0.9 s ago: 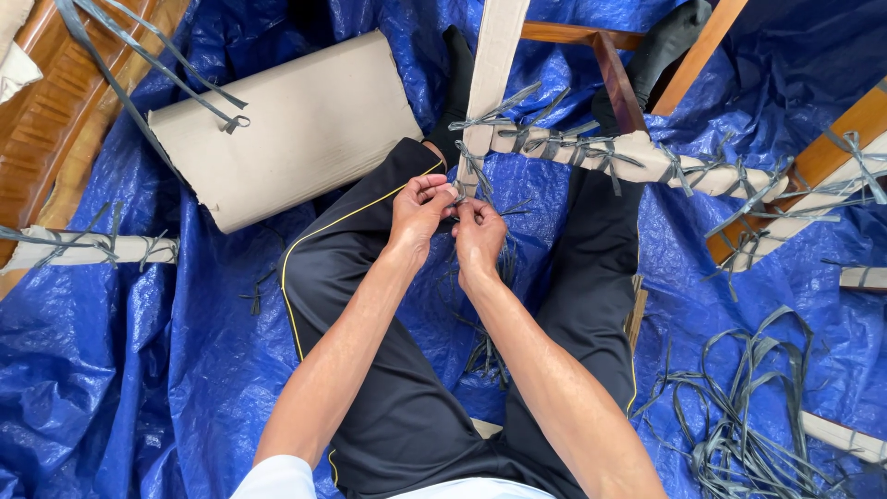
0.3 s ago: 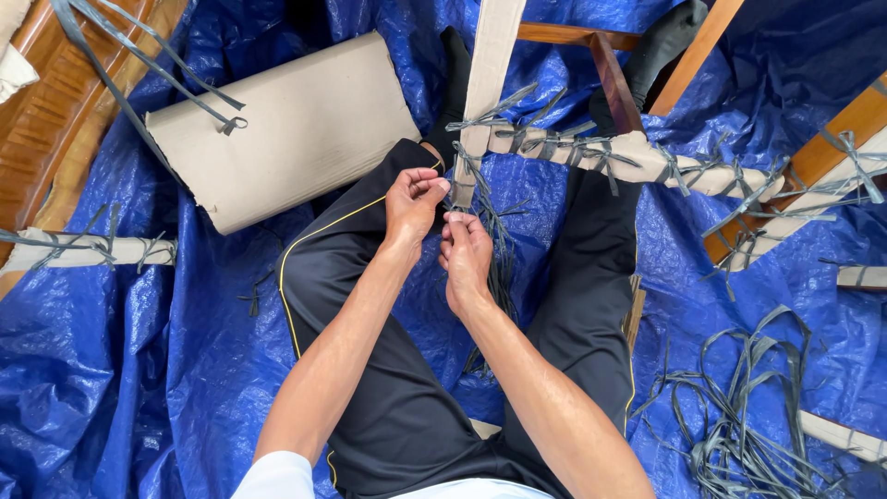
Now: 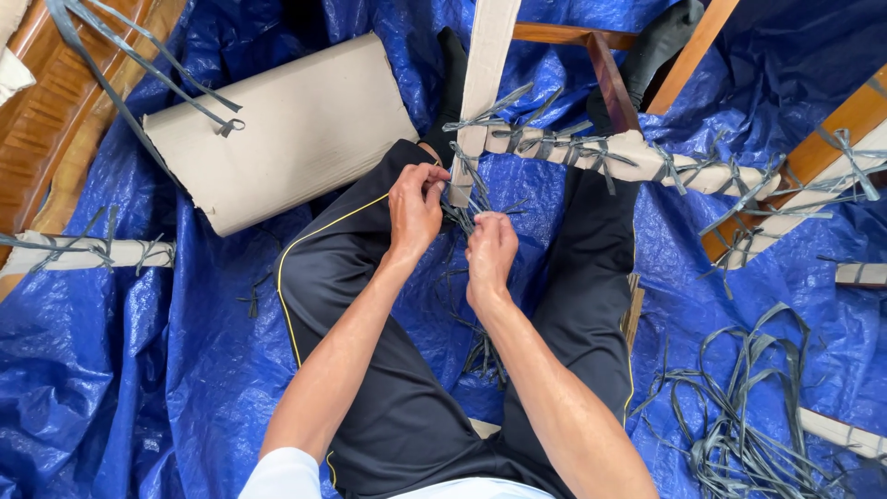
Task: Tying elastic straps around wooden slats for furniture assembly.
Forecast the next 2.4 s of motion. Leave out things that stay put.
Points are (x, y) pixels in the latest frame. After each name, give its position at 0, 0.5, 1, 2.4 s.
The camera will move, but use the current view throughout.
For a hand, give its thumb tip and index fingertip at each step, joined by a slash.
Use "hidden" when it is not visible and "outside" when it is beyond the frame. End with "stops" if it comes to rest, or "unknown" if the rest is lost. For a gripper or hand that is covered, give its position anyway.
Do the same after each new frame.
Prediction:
right hand: (482, 216)/(475, 218) (471, 196)/(474, 208) (475, 197)/(472, 203) (460, 186)/(448, 194)

